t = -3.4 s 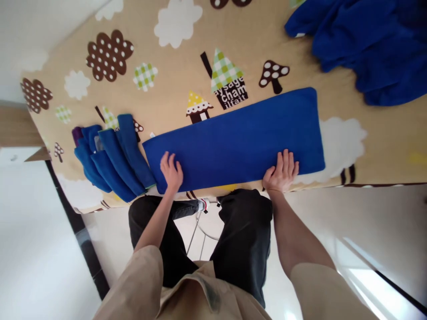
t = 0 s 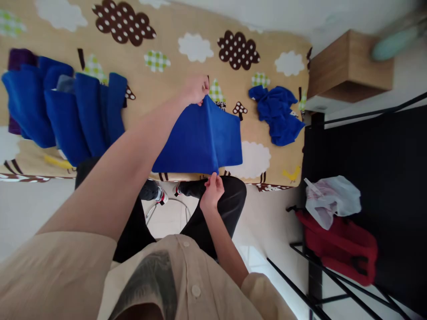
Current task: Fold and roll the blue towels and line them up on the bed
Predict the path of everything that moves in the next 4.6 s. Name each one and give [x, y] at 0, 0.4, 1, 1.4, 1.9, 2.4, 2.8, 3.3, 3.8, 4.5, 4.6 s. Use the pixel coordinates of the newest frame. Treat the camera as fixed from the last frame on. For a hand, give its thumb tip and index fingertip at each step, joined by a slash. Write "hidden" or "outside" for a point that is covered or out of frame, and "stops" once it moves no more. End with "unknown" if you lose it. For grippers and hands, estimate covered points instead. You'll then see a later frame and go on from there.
blue towel: [204, 138] [215, 105] [177, 107] [183, 158] [178, 122] [178, 131] [179, 140] [178, 148] stops
left hand: [208, 90]/[209, 91] outside unknown
right hand: [216, 173]/[211, 177] [312, 157]/[297, 152] unknown

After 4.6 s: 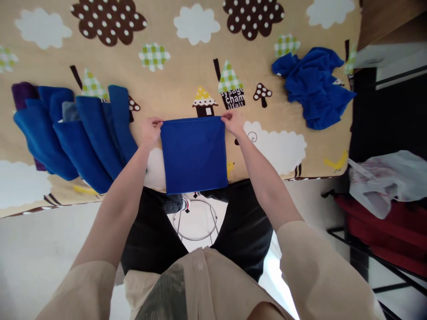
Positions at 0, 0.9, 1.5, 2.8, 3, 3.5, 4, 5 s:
blue towel: [194, 155] [193, 149] [191, 135] [191, 135] [191, 136] [191, 145] [192, 148] [192, 153]
left hand: [162, 122]/[163, 122] [162, 121]/[160, 116] [178, 132]/[175, 118] [166, 179]/[161, 174] [164, 174]/[160, 170] [162, 187]/[166, 181] [168, 188]/[166, 183] [167, 184]/[166, 183]
right hand: [219, 117]/[220, 117] [217, 112]/[222, 112] [200, 130]/[199, 118] [222, 172]/[223, 169] [223, 170]/[224, 168] [222, 178]/[221, 177] [221, 183]/[221, 179] [220, 177]/[221, 177]

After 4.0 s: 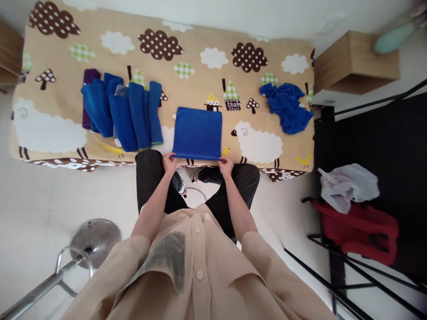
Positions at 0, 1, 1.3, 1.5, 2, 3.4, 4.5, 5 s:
blue towel: [198, 135] [198, 140] [198, 140] [199, 140] [198, 140] [197, 143] stops

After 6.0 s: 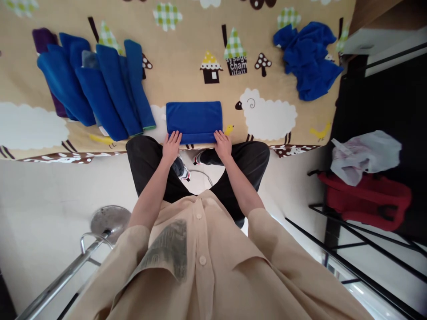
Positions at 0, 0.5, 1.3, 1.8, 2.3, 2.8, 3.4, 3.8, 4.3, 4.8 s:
blue towel: [194, 123] [195, 127] [195, 127] [195, 127] [195, 126] [195, 128] [197, 129] [195, 129] [195, 131] [160, 109]
left hand: [178, 146]/[182, 133] [171, 147]/[179, 139] [170, 133]/[169, 133] [169, 136]/[166, 131] [177, 145]/[180, 132] [169, 140]/[177, 133] [168, 127]/[168, 125] [169, 135]/[165, 133] [180, 129]/[178, 133] [132, 105]/[133, 101]
right hand: [219, 143]/[213, 133] [223, 144]/[215, 138] [219, 128]/[220, 131] [225, 129]/[225, 128] [217, 141]/[211, 131] [224, 135]/[216, 130] [221, 124]/[222, 124] [219, 124]/[220, 116] [217, 130]/[210, 122] [181, 127]/[178, 123]

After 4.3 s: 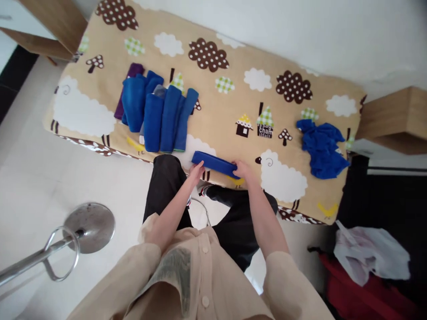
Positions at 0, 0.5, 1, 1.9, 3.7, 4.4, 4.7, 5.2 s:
blue towel: [215, 164] [195, 139] [120, 125] [143, 115] stops
blue towel: hidden hidden hidden hidden [330, 152] [247, 160] [224, 171] [225, 173]
left hand: [205, 160]/[201, 162] [184, 133]/[183, 129] [115, 125]/[116, 119] [167, 184]/[166, 169] unknown
right hand: [235, 172]/[231, 163] [207, 159]/[205, 154] unknown

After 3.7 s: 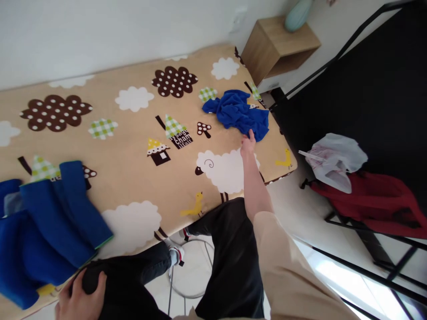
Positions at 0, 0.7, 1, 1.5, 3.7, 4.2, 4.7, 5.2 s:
blue towel: [248, 120] [167, 222] [161, 243] [159, 253] outside outside outside outside
right hand: [242, 134]/[249, 128] [149, 296]/[132, 287] outside outside outside outside outside outside/[414, 231]

